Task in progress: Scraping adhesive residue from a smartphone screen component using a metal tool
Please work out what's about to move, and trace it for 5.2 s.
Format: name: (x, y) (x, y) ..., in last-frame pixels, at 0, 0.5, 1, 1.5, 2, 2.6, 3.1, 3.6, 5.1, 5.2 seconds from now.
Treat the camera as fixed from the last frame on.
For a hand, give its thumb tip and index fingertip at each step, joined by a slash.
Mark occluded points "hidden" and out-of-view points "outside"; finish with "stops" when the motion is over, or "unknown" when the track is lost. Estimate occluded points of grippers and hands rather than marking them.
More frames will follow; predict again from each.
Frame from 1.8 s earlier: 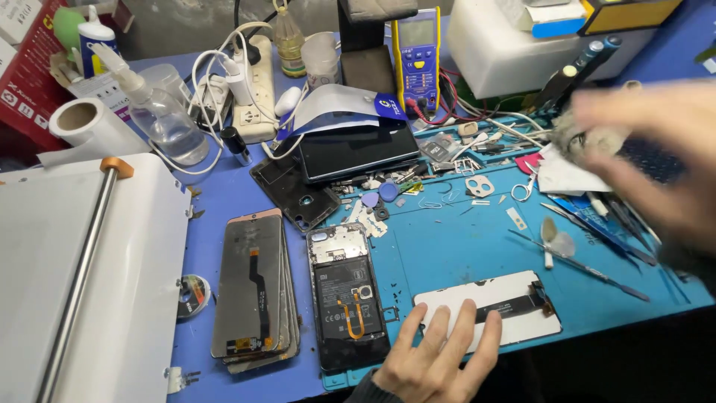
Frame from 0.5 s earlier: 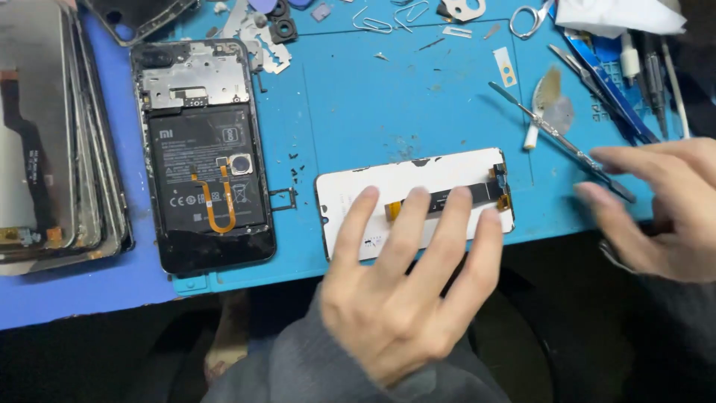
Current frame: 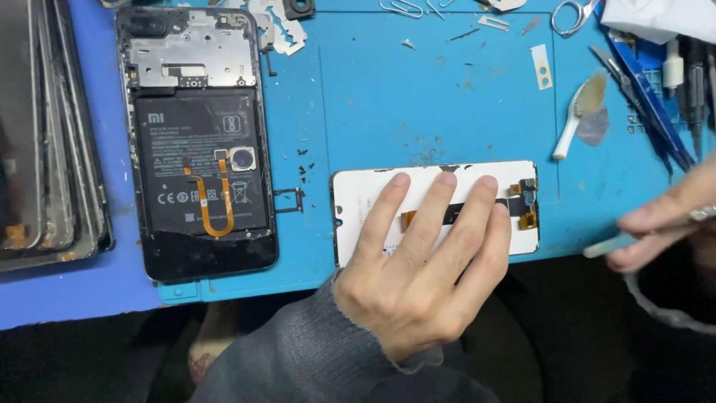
metal scraping tool: (666, 227) (588, 149) (563, 162) (558, 156) (561, 160) (567, 158) (568, 157) (560, 148) (562, 163) (560, 162)
white-backed phone screen: (435, 215) (426, 208) (417, 207) (417, 203) (421, 206) stops
left hand: (500, 228)/(497, 220) (494, 217)/(483, 202) (465, 206)/(470, 209) (460, 202)/(466, 217) (474, 194)/(466, 215) (472, 194)/(464, 214) (477, 200)/(464, 219) (479, 204)/(468, 216) (474, 216)/(472, 194) (480, 209)/(474, 186)
right hand: (639, 172)/(598, 164) (560, 142)/(576, 141) (561, 150)/(563, 158) (557, 145)/(566, 145) (554, 148)/(552, 157) (550, 154)/(522, 156) (542, 150)/(521, 154) (560, 132)/(561, 140) (552, 157)/(555, 156) (549, 156)/(553, 156)

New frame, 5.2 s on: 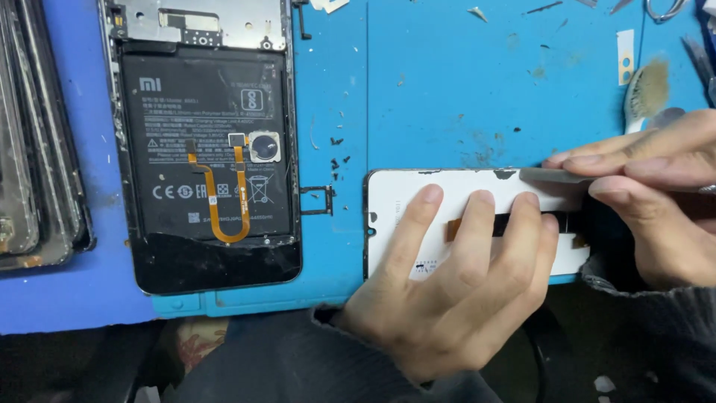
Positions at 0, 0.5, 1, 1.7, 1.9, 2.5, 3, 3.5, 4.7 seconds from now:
metal scraping tool: (626, 182) (620, 187) (616, 183) (615, 180) (615, 185) (645, 196) outside (699, 164) (639, 168)
white-backed phone screen: (478, 224) (477, 226) (474, 224) (473, 223) (476, 222) (495, 219) (558, 237) (520, 221) (495, 219)
left hand: (553, 242)/(545, 212) (545, 248)/(542, 224) (542, 244)/(540, 223) (538, 244)/(540, 222) (542, 242)/(543, 220) (553, 256)/(559, 216) (597, 330)/(641, 302) (611, 313)/(636, 276) (556, 247)/(559, 227)
right hand: (610, 172)/(617, 174) (606, 172)/(603, 176) (601, 172)/(577, 168) (593, 172)/(564, 163) (598, 170)/(580, 170) (584, 194)/(578, 170) (663, 146)/(709, 136) (604, 138)/(626, 162) (604, 154)/(594, 155)

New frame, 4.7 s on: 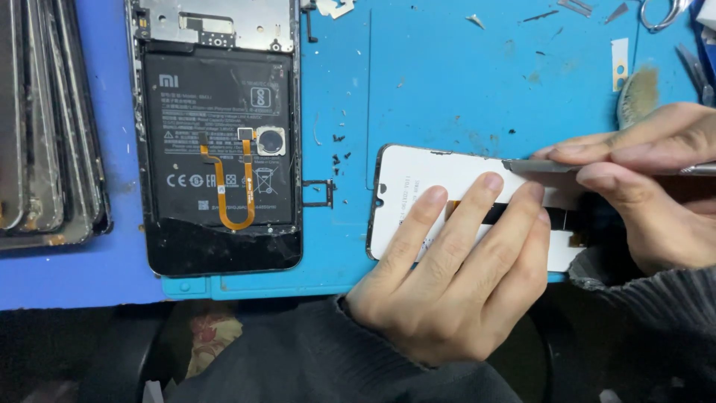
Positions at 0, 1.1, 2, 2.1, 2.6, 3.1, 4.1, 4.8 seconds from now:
right hand: (597, 155)/(588, 156) (586, 158)/(570, 163) (592, 147)/(590, 168) (590, 151)/(588, 167) (589, 154)/(587, 162) (583, 155)/(568, 163) (587, 153)/(577, 164) (586, 150)/(593, 170)

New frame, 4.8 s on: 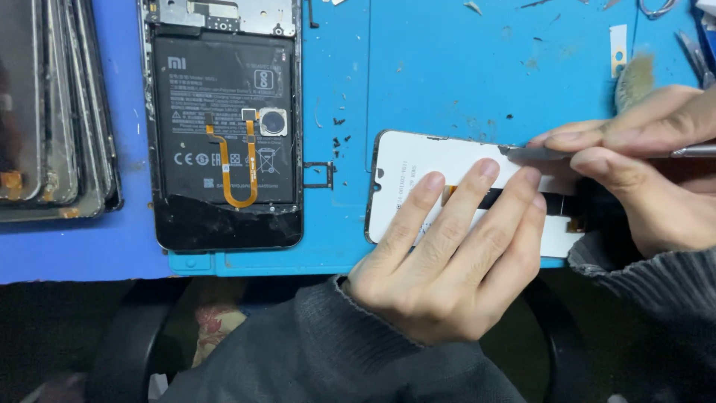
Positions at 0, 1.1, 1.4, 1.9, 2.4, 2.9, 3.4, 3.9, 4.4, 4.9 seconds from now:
right hand: (585, 138)/(592, 157) (585, 143)/(594, 162) (584, 144)/(572, 156) (576, 154)/(556, 153) (579, 143)/(576, 160) (579, 150)/(562, 147) (577, 138)/(576, 155) (574, 143)/(579, 158) (582, 132)/(582, 161) (578, 137)/(582, 164)

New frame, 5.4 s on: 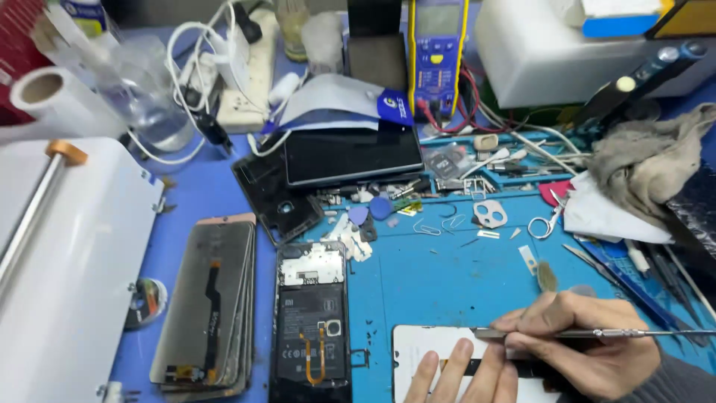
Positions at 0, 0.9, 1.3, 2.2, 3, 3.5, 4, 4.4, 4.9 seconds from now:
metal scraping tool: (599, 334) (625, 318) (624, 327) (578, 320) (584, 319) (586, 316) (583, 315) (582, 314) (583, 309)
white-backed phone screen: (470, 367) (476, 358) (476, 359) (464, 356) stops
left hand: (516, 387)/(513, 369) (523, 386)/(516, 357) (524, 384)/(517, 358) (496, 377)/(502, 357) stops
right hand: (513, 334)/(527, 337) (518, 326)/(527, 328) (519, 331)/(528, 334) (525, 313)/(546, 314) (535, 307)/(537, 317) (531, 306)/(530, 321) (531, 302)/(532, 313) (534, 302)/(537, 311) (538, 302)/(534, 306)

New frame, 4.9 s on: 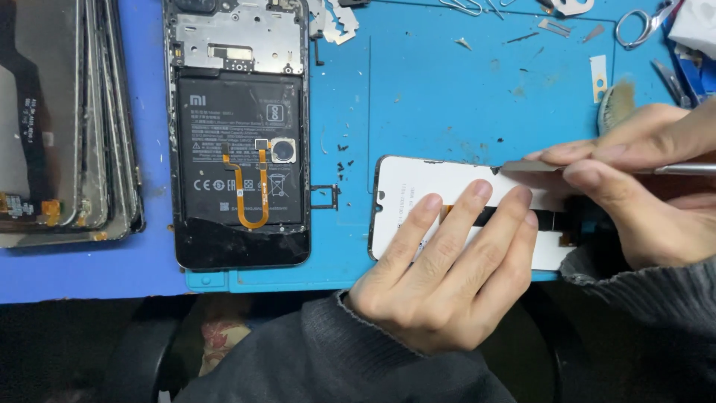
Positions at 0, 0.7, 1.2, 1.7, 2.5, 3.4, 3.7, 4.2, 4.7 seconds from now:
metal scraping tool: (635, 169) (629, 178) (631, 177) (628, 180) (627, 181) (627, 180) (628, 179) (629, 181) (629, 175)
right hand: (572, 158)/(562, 163) (565, 163)/(551, 179) (564, 163)/(557, 174) (565, 158)/(573, 178) (556, 161)/(546, 180) (553, 158)/(553, 187) (557, 157)/(554, 186) (558, 166)/(547, 179) (561, 162)/(549, 174)

